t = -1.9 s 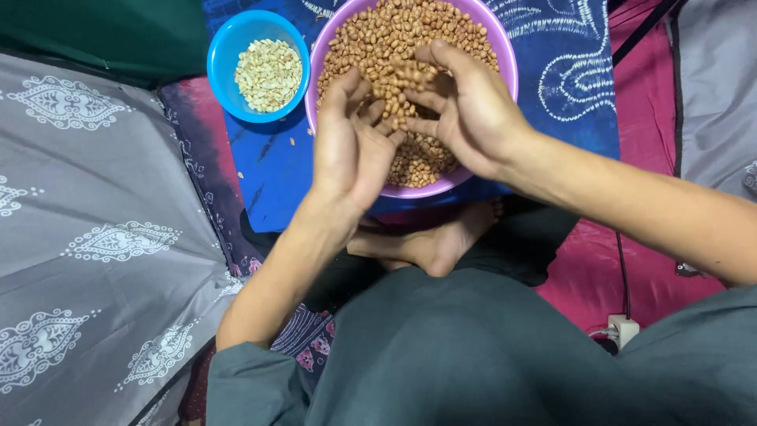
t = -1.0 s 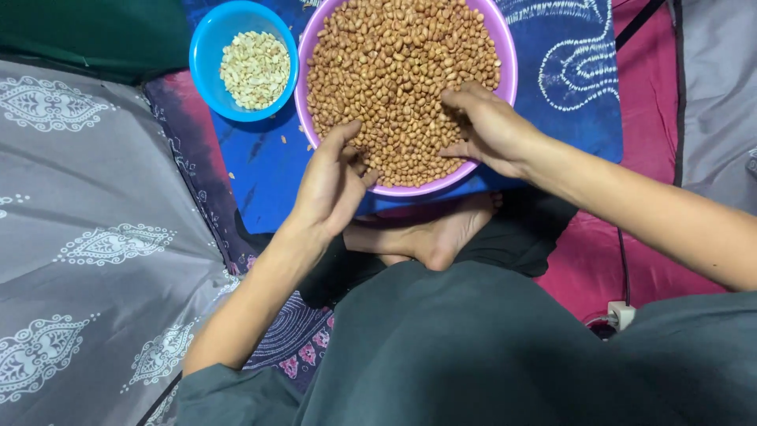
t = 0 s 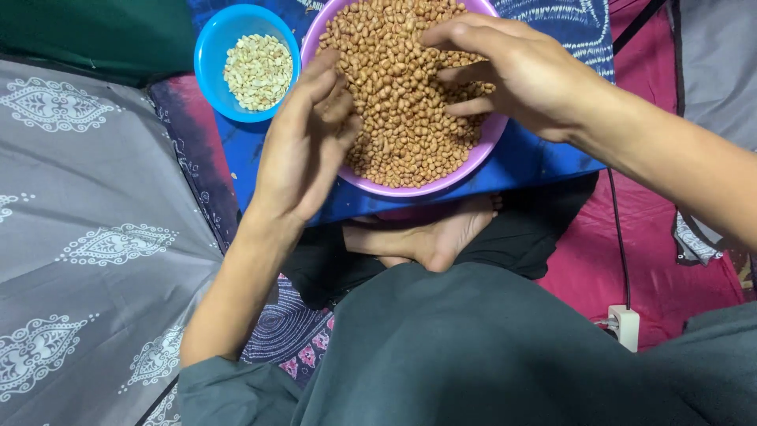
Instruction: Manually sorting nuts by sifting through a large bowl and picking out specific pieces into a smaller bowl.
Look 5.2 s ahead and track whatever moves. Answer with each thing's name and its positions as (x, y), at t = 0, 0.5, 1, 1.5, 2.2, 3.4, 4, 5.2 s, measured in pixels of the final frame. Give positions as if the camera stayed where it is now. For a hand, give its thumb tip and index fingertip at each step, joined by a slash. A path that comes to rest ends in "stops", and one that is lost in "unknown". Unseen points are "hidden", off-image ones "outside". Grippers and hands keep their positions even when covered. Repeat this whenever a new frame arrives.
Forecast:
pile of brown peanuts: (402, 90) (409, 86) (415, 92) (410, 86) (401, 84) (414, 90) (426, 83) (416, 84)
left hand: (323, 81)/(339, 52) (397, 82)/(364, 28) (361, 73)/(359, 30) (354, 74)/(359, 32) (388, 84)/(369, 20) (406, 143)/(363, 83) (460, 145)/(430, 67) (373, 84)/(380, 52)
right hand: (459, 32)/(423, 41) (447, 58)/(428, 63) (399, 3)/(385, 29) (438, 52)/(444, 26) (415, 21)/(384, 41) (486, 75)/(481, 59) (478, 82)/(452, 85) (462, 5)/(463, 13)

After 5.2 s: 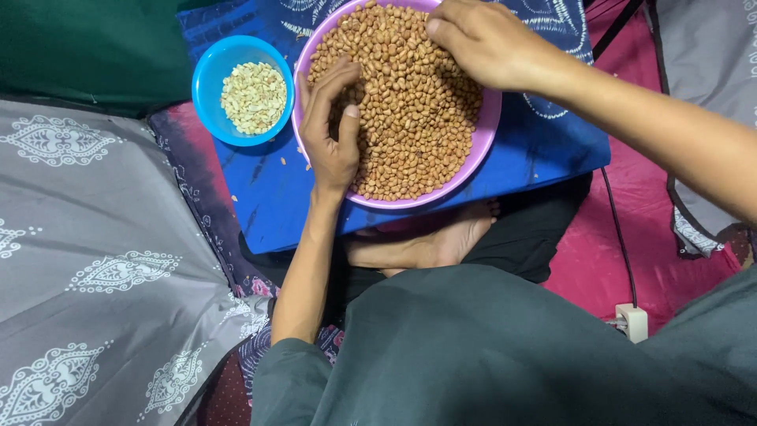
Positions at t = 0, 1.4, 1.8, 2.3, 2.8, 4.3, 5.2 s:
pile of brown peanuts: (399, 103) (391, 113) (391, 109) (391, 111) (390, 112) (385, 112) (390, 104)
left hand: (357, 106)/(361, 75) (328, 101)/(341, 63) (348, 112)/(343, 68) (348, 101)/(348, 79) (353, 100)/(348, 83) (396, 122)/(360, 63) (346, 93)/(344, 70)
right hand: (437, 27)/(439, 34) (390, 67)/(375, 69) (377, 83)/(365, 76) (362, 93)/(355, 85) (364, 97)/(357, 91) (388, 99)/(404, 47) (425, 79)/(415, 54)

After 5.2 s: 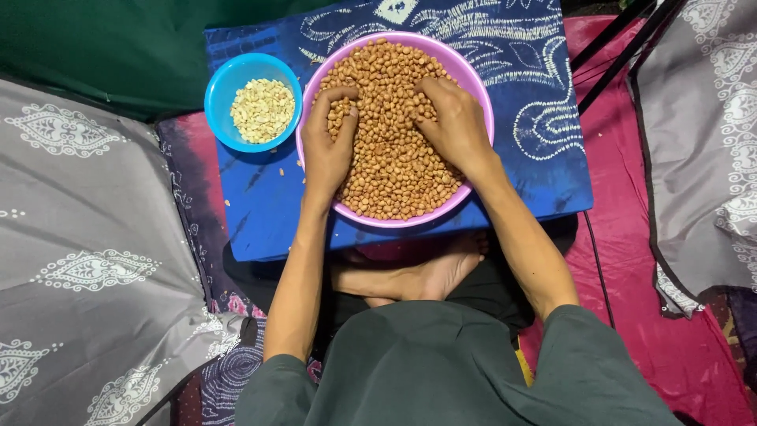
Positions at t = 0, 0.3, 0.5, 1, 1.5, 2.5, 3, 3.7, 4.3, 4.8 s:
left hand: (354, 116)/(355, 96) (385, 147)/(381, 95) (358, 141)/(367, 94) (354, 130)/(359, 89) (352, 130)/(358, 90) (338, 116)/(350, 91) (343, 116)/(348, 89) (351, 122)/(349, 88) (343, 111)/(354, 85) (334, 100)/(367, 83)
right hand: (427, 115)/(420, 91) (412, 120)/(405, 105) (425, 112)/(413, 105) (397, 130)/(392, 92) (389, 147)/(386, 139) (399, 155)/(380, 141) (424, 105)/(407, 95) (416, 124)/(400, 113) (402, 97)/(382, 93) (425, 78)/(397, 64)

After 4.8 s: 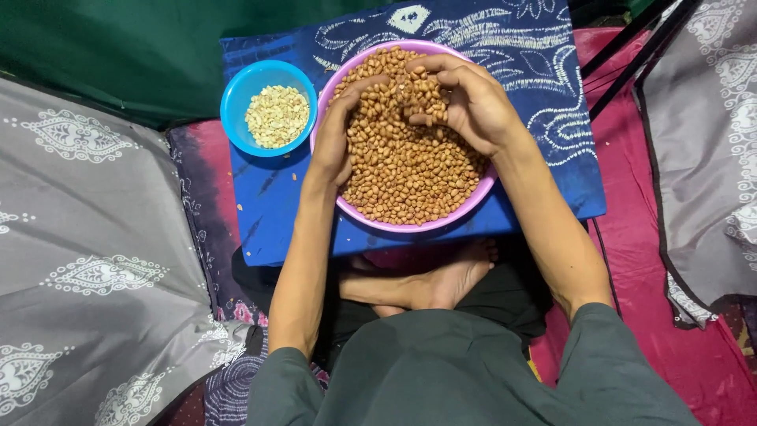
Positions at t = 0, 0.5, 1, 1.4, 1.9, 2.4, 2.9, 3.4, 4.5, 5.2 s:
left hand: (355, 96)/(387, 81) (368, 106)/(386, 85) (375, 109)/(384, 83) (377, 128)/(379, 77) (369, 128)/(373, 81) (370, 130)/(370, 81) (362, 106)/(368, 84) (375, 118)/(380, 84) (414, 100)/(414, 57) (370, 69)/(387, 58)
right hand: (443, 76)/(416, 63) (436, 88)/(411, 74) (441, 99)/(414, 88) (396, 116)/(390, 101) (397, 116)/(395, 109) (400, 111)/(397, 106) (424, 97)/(413, 94) (427, 109)/(420, 109) (462, 56)/(449, 45) (440, 53)/(418, 56)

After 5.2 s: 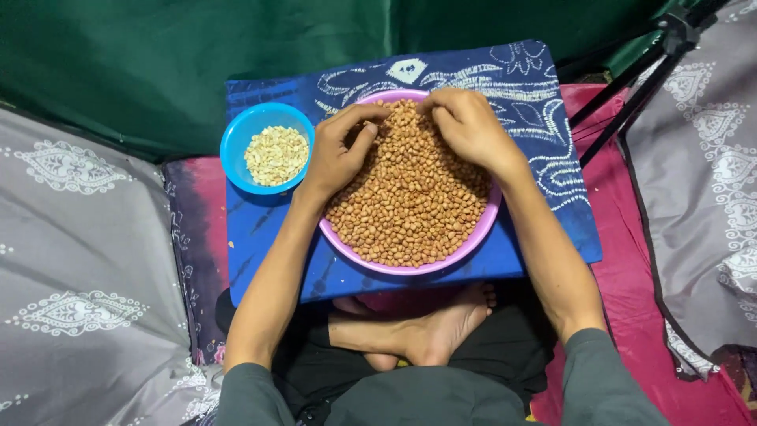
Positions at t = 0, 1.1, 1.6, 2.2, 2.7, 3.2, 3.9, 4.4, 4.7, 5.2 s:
left hand: (375, 126)/(391, 116) (385, 153)/(391, 120) (369, 124)/(389, 114) (373, 135)/(389, 118) (363, 123)/(390, 117) (367, 125)/(391, 120) (367, 123)/(391, 119) (366, 124)/(389, 118) (368, 128)/(390, 119) (365, 123)/(390, 116)
right hand: (441, 111)/(420, 112) (420, 111)/(400, 121) (427, 103)/(393, 116) (414, 138)/(398, 128) (362, 233)/(344, 210) (377, 191)/(371, 178) (406, 118)/(404, 125) (417, 139)/(399, 138) (424, 118)/(428, 132) (406, 129)/(376, 140)

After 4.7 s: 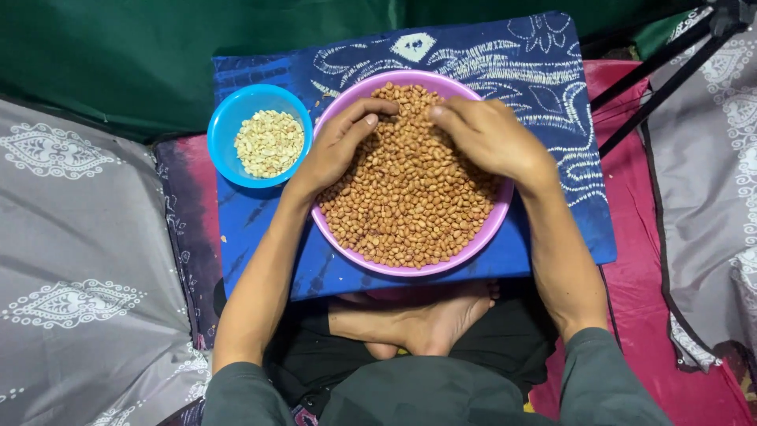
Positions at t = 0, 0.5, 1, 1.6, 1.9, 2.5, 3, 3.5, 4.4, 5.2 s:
left hand: (373, 119)/(396, 109) (370, 113)/(396, 105) stops
right hand: (434, 108)/(437, 123) (416, 123)/(382, 134) (419, 117)/(420, 128) (415, 127)/(379, 137) (444, 94)/(448, 112) (409, 104)/(399, 136) (447, 100)/(407, 117) (414, 114)/(410, 96) (435, 106)/(398, 124) (421, 111)/(394, 128)

